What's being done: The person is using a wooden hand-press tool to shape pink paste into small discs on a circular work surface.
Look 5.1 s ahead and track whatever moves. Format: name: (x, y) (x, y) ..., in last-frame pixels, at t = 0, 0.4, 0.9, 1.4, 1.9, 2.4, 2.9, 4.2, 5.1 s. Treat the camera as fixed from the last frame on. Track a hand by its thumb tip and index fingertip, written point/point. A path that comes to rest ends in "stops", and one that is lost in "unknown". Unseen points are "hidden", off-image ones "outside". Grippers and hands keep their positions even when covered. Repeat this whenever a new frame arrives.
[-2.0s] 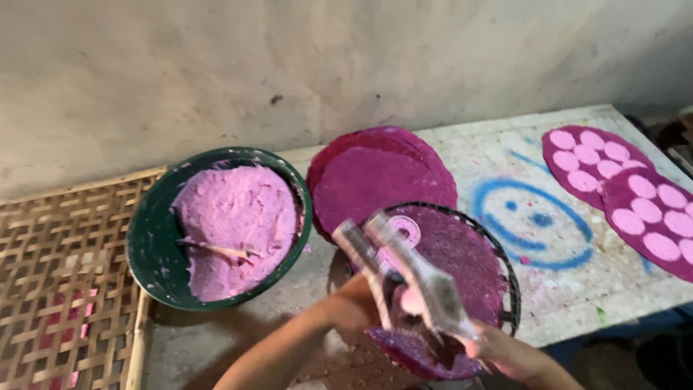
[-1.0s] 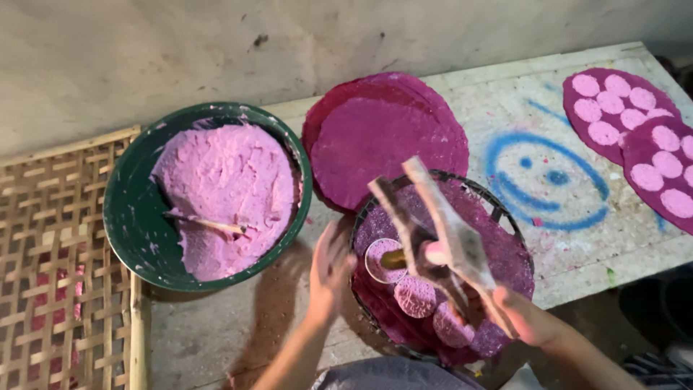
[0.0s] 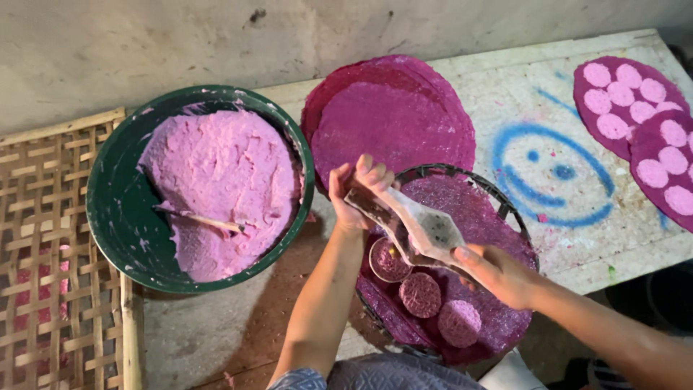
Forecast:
wooden hand press with brass nozzle: (424, 233) (434, 233) (492, 229) (534, 247) (454, 249) (415, 209) (426, 196) (443, 200) (544, 238)
white ring mold: (391, 260) (391, 260) (394, 254) (409, 215) stops
left hand: (345, 167)/(360, 176) (369, 207)/(396, 213) (387, 279)/(390, 226) (409, 243)/(404, 182) (361, 169)/(419, 148) (325, 150)/(345, 159) (349, 141)/(363, 151) (353, 156)/(378, 162) (395, 229)/(395, 227)
right hand: (463, 251)/(465, 279) (473, 259)/(457, 281) (530, 277)/(473, 253) (570, 300)/(497, 270) (490, 260)/(464, 298) (448, 218)/(457, 251) (456, 208)/(474, 235) (480, 236)/(455, 228) (585, 290)/(532, 264)

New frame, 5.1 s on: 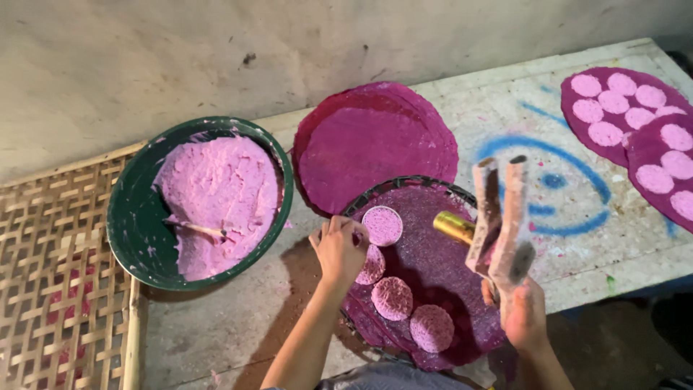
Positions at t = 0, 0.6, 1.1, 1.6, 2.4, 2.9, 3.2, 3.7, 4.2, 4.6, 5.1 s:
wooden hand press with brass nozzle: (496, 241) (533, 260) (531, 264) (506, 260) (296, 290) (130, 315) (89, 238) (111, 219) (109, 216) (43, 224) (146, 247)
white ring mold: (381, 225) (383, 236) (406, 241) (404, 266) (384, 280) stops
thin wooden spatula: (197, 227) (197, 227) (197, 227) (197, 227) (197, 227) (197, 227) (192, 229) (224, 154) (204, 178) (183, 203) (158, 226)
left hand: (363, 238)/(363, 237) (393, 260)/(370, 210) (416, 267)/(391, 212) (395, 294)/(390, 269) outside/(226, 370) (120, 346)/(159, 331) (111, 261)/(108, 251) (134, 231)/(127, 226) (136, 230)/(130, 225) (64, 232)/(58, 230) (155, 269)/(147, 240)
right hand: (530, 289)/(491, 268) (560, 307)/(509, 305) (560, 311)/(507, 308) (526, 307)/(490, 308) (228, 348)/(212, 321) (184, 247)/(168, 234) (195, 245)/(194, 214) (226, 161)/(221, 156) (184, 212)/(180, 206) (197, 217)/(192, 212) (161, 263)/(165, 255)

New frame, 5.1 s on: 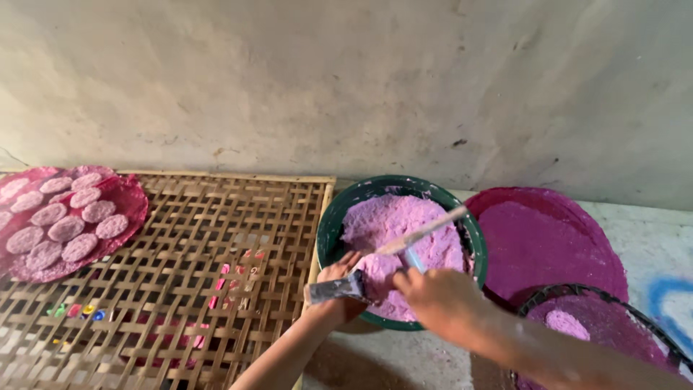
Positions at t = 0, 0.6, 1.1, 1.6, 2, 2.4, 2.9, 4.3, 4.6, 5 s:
wooden hand press with brass nozzle: (370, 269) (373, 279) (370, 267) (361, 267) (357, 263) (352, 245) (355, 236) outside outside (594, 274)
thin wooden spatula: (404, 257) (400, 285) (390, 277) (399, 273) (396, 284) (386, 284) (393, 272) (387, 368) stops
left hand: (373, 291)/(373, 263) (386, 291)/(384, 273) (375, 288)/(378, 264) (367, 280)/(362, 248) (364, 277)/(361, 264) (367, 264)/(348, 231) (365, 256)/(353, 223) outside outside/(687, 353) (467, 334)/(453, 303)
right hand: (419, 293)/(416, 286) (431, 287)/(420, 281) (422, 282)/(420, 277) (458, 282)/(436, 269) (431, 290)/(428, 280) (398, 304)/(393, 278) (408, 297)/(401, 274) outside outside/(686, 384) (650, 350)/(563, 307)

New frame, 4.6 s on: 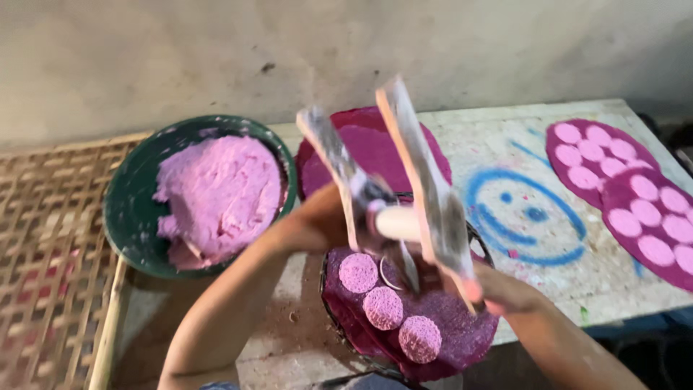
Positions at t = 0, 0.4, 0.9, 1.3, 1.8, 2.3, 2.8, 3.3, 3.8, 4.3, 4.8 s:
wooden hand press with brass nozzle: (403, 219) (327, 161) (317, 170) (310, 223) (246, 269) (275, 205) (431, 251) (441, 213) (417, 207) (417, 208) (423, 216)
green bowl of pink paste: (200, 196) (200, 196) (222, 202) (238, 269) (226, 232) stops
left hand: (377, 254)/(392, 213) (267, 251)/(248, 225) (251, 271)/(256, 256) (267, 337)/(270, 324) (208, 230)/(205, 209) (210, 163)/(193, 147) (323, 173)/(376, 143) (362, 170)/(382, 157) (346, 165)/(360, 161) (354, 156)/(370, 154) (360, 165)/(375, 163)
right hand: (469, 284)/(405, 240) (357, 217)/(325, 202) (342, 231)/(322, 217) (334, 273)/(334, 242) (280, 324)/(289, 257) (298, 250)/(298, 235) (508, 287)/(472, 272) (497, 231)/(479, 259) (457, 220)/(455, 263) (451, 227)/(446, 248) (452, 229)/(451, 255)

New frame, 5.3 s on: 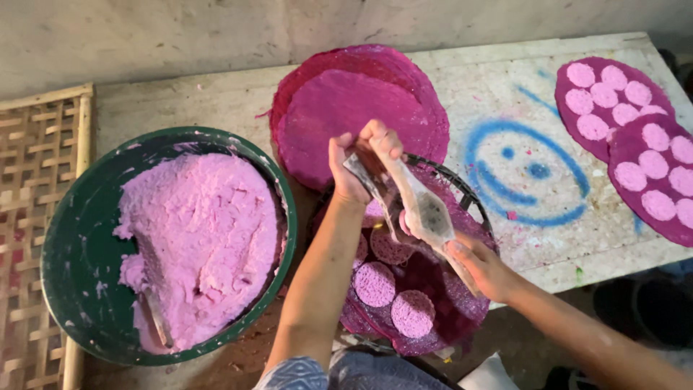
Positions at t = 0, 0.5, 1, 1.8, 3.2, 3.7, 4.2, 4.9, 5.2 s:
wooden hand press with brass nozzle: (417, 214) (523, 278) (572, 307) (562, 307) (449, 250) (453, 244) (452, 257) (456, 240) (471, 237)
white ring mold: (392, 243) (395, 236) (396, 239) (395, 241) (426, 264) stops
left hand: (342, 132)/(377, 136) (400, 265)/(419, 252) (404, 252)/(406, 251) (405, 267)/(402, 210) (369, 169)/(389, 189) (380, 167)/(395, 186) (382, 184)/(400, 199) (386, 167)/(417, 180) (415, 238)/(421, 226)
right hand: (452, 241)/(431, 237) (548, 340)/(503, 291) (600, 384)/(541, 296) (584, 384)/(531, 306) (484, 266)/(480, 298) (486, 260)/(492, 287) (490, 270)/(490, 301) (487, 259)/(477, 277) (505, 265)/(490, 285)

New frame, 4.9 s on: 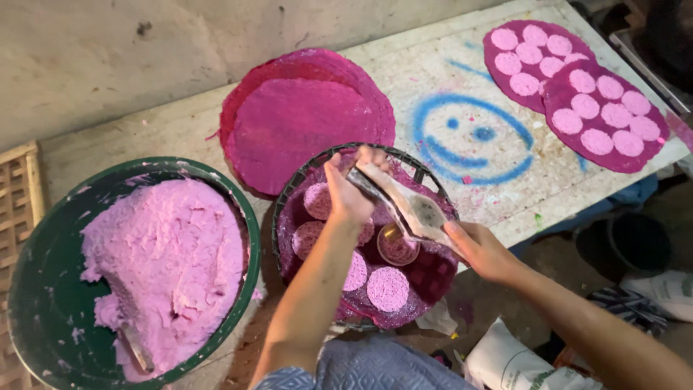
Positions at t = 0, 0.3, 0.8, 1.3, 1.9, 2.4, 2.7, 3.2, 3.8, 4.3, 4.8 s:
wooden hand press with brass nozzle: (417, 214) (434, 210) (546, 218) (566, 237) (520, 243) (260, 212) (149, 211) (127, 214) outside outside (104, 381)
white ring mold: (398, 245) (398, 245) (400, 241) (400, 240) (434, 222) (434, 222) (434, 222) (434, 222) (434, 222) (434, 222) hidden
left hand: (337, 160)/(367, 166) (385, 223)/(390, 211) (387, 253)/(396, 225) (405, 264)/(393, 209) (487, 272)/(520, 203) (136, 155)/(169, 178) (9, 175)/(55, 192) (76, 239)/(103, 233) outside outside/(131, 385) outside/(147, 389)
right hand: (450, 225)/(447, 246) (470, 229)/(463, 251) (563, 265)/(514, 252) (575, 284)/(534, 270) (519, 307)/(518, 265) (308, 196)/(330, 223) (179, 211)/(213, 203) (155, 227)/(185, 211) outside outside (177, 294)/(141, 286)

